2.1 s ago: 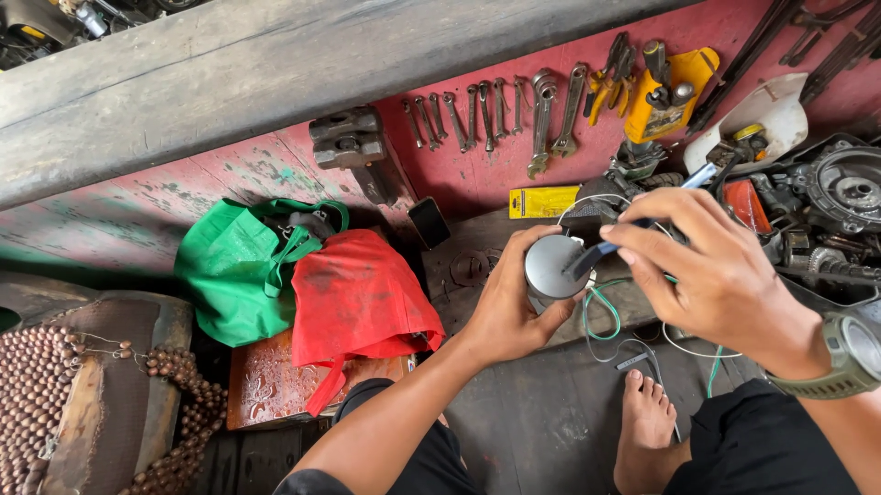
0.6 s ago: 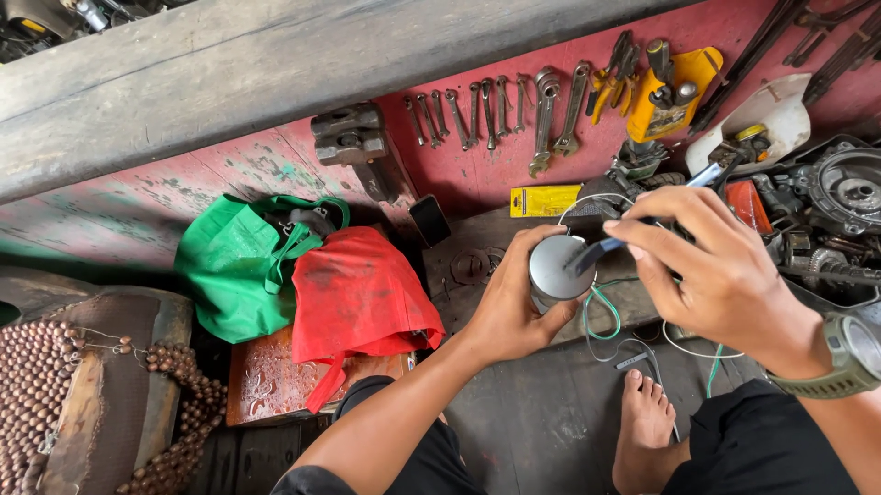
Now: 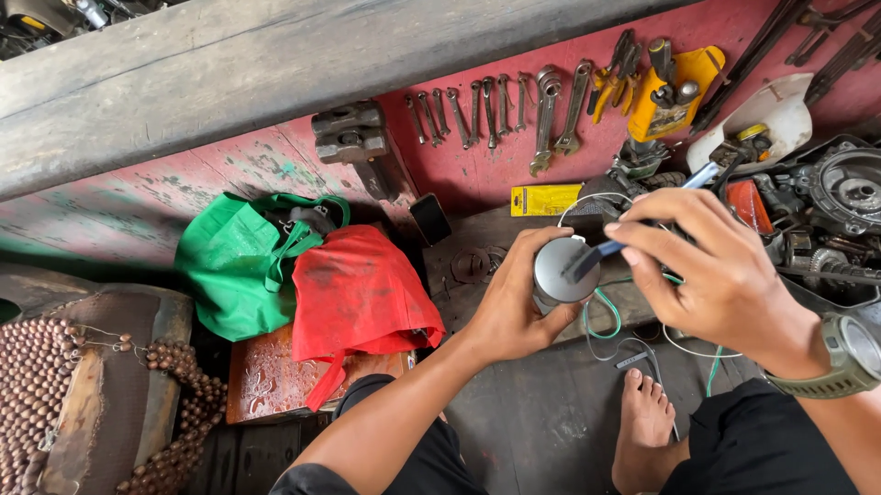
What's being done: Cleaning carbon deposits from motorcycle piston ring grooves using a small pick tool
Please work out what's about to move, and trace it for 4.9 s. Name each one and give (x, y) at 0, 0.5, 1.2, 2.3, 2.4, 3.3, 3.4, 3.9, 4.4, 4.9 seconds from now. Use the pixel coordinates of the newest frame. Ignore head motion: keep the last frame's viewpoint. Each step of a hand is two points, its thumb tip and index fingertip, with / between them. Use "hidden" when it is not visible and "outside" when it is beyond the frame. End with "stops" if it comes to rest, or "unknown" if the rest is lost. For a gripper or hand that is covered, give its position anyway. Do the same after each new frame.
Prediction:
blue-handled brush with dark head: (640, 223) (628, 243) (640, 230) (638, 235) (630, 245) (627, 246) (632, 243) (638, 238) (628, 249) (636, 240)
left hand: (573, 303)/(566, 230) (572, 310)/(575, 235) (571, 313)/(581, 239) (573, 310)/(584, 241) (573, 311)/(586, 242) (574, 309)/(584, 241) (573, 307)/(584, 240) (569, 309)/(584, 235) (570, 308)/(575, 235) (570, 302)/(570, 232)
right hand: (629, 253)/(615, 237) (623, 272)/(605, 252) (628, 257)/(609, 239) (628, 259)/(606, 239) (620, 266)/(600, 252) (620, 267)/(598, 252) (619, 269)/(598, 252) (628, 267)/(602, 248) (623, 275)/(596, 260) (627, 266)/(603, 252)

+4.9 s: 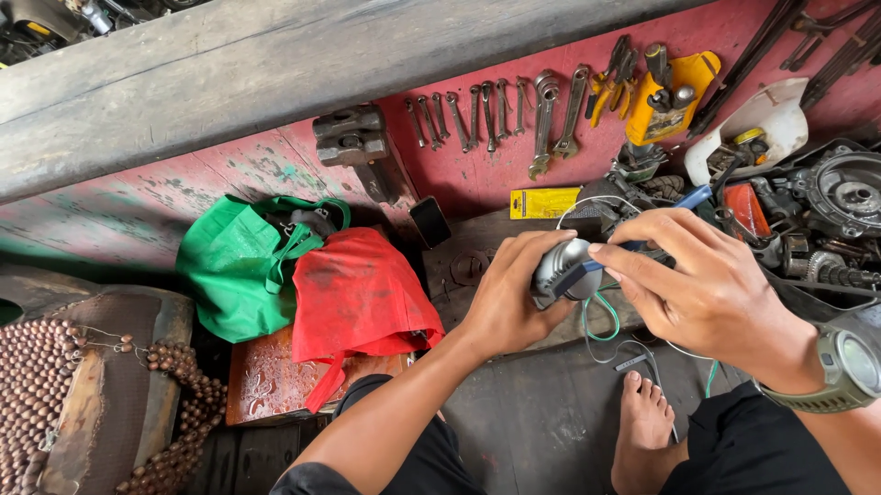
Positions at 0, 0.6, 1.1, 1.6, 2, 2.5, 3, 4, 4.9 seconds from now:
silver metal piston: (567, 271) (558, 258) (549, 250) (553, 254) stops
left hand: (568, 302)/(568, 232) (560, 296)/(556, 222) (555, 290)/(545, 216) (560, 291)/(546, 217) (561, 288)/(543, 216) (576, 290)/(553, 220) (578, 290)/(552, 222) (561, 291)/(544, 218) (562, 292)/(545, 219)

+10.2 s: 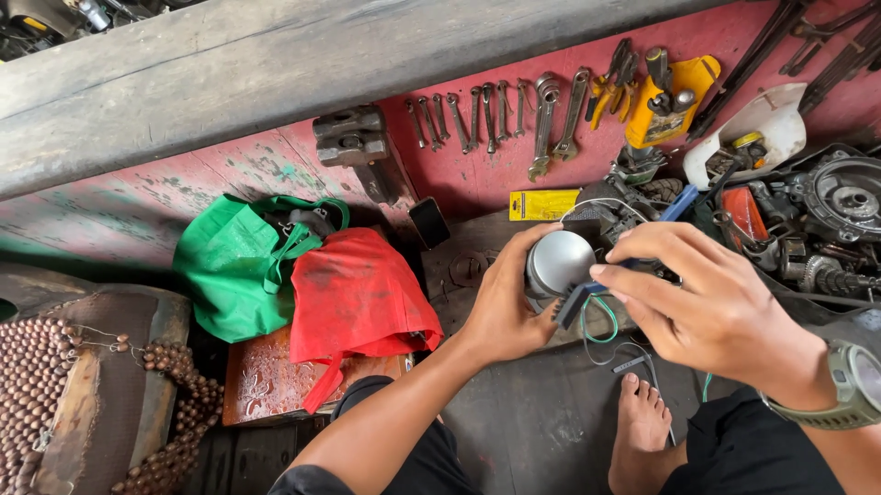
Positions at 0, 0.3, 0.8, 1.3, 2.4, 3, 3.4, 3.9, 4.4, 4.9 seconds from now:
blue-handled brush with dark head: (628, 258) (626, 256) (649, 234) (628, 251) (645, 234) (636, 246) (642, 239) (637, 246) (632, 256) (640, 241)
right hand: (630, 284)/(608, 265) (632, 284)/(607, 266) (648, 267)/(624, 249) (636, 276)/(611, 264) (651, 261)/(622, 248) (651, 269)/(619, 253) (650, 264)/(620, 247) (649, 270)/(620, 256) (649, 278)/(618, 263) (656, 264)/(625, 245)

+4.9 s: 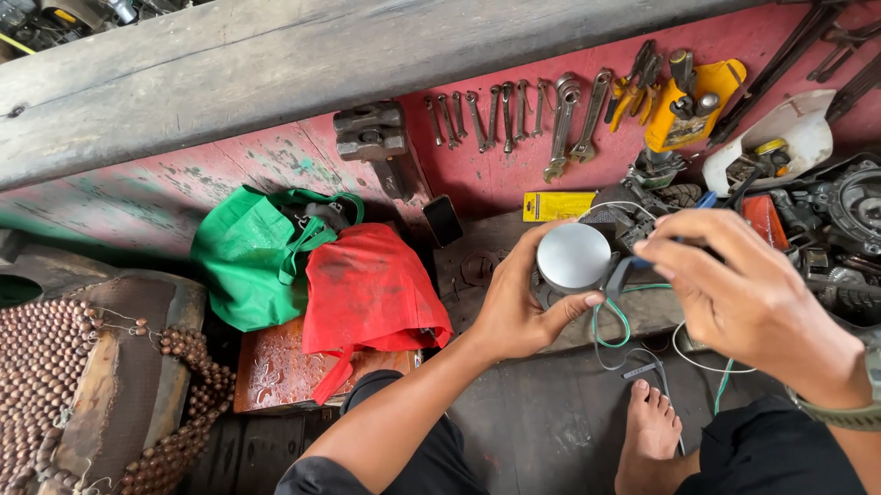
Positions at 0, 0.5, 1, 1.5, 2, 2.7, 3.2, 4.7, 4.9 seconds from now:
blue-handled brush with dark head: (661, 245) (679, 237) (672, 242) (659, 258) (672, 243) (649, 255) (650, 257) (667, 235) (647, 259)
left hand: (594, 299)/(568, 224) (595, 302)/(572, 223) (592, 304)/(571, 220) (582, 300)/(576, 229) (574, 301)/(578, 230) (587, 304)/(567, 220) (590, 304)/(572, 232) (594, 300)/(558, 229) (584, 302)/(565, 225)
right hand: (676, 269)/(646, 249) (680, 260)/(654, 243) (679, 265)/(655, 249) (677, 275)/(646, 259) (677, 260)/(657, 244) (662, 269)/(643, 252) (662, 266)/(645, 249) (666, 253)/(650, 235) (656, 275)/(639, 256)

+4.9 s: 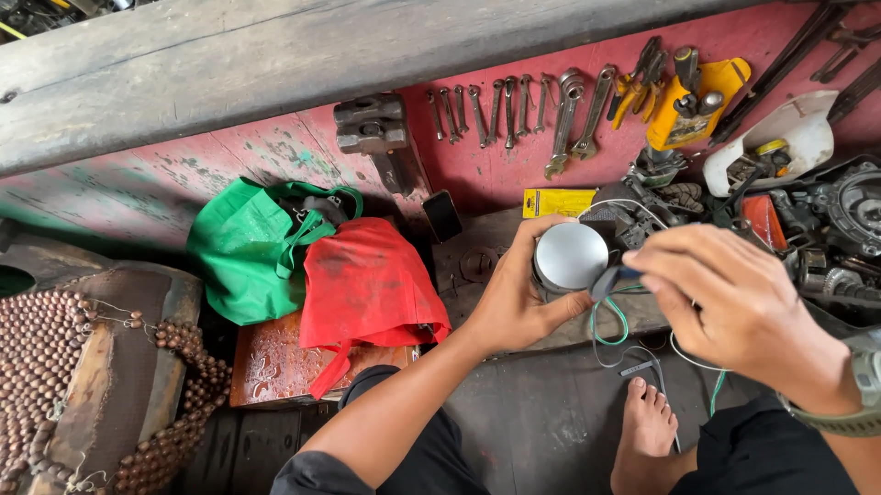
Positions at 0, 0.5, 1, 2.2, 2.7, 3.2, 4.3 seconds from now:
blue-handled brush with dark head: (651, 257) (674, 241) (658, 253) (651, 272) (673, 235) (646, 266) (655, 266)
right hand: (660, 273)/(644, 253) (671, 257)/(657, 238) (665, 266)/(645, 248) (660, 276)/(642, 257) (670, 253)/(656, 233) (656, 274)/(641, 258) (665, 271)/(651, 251)

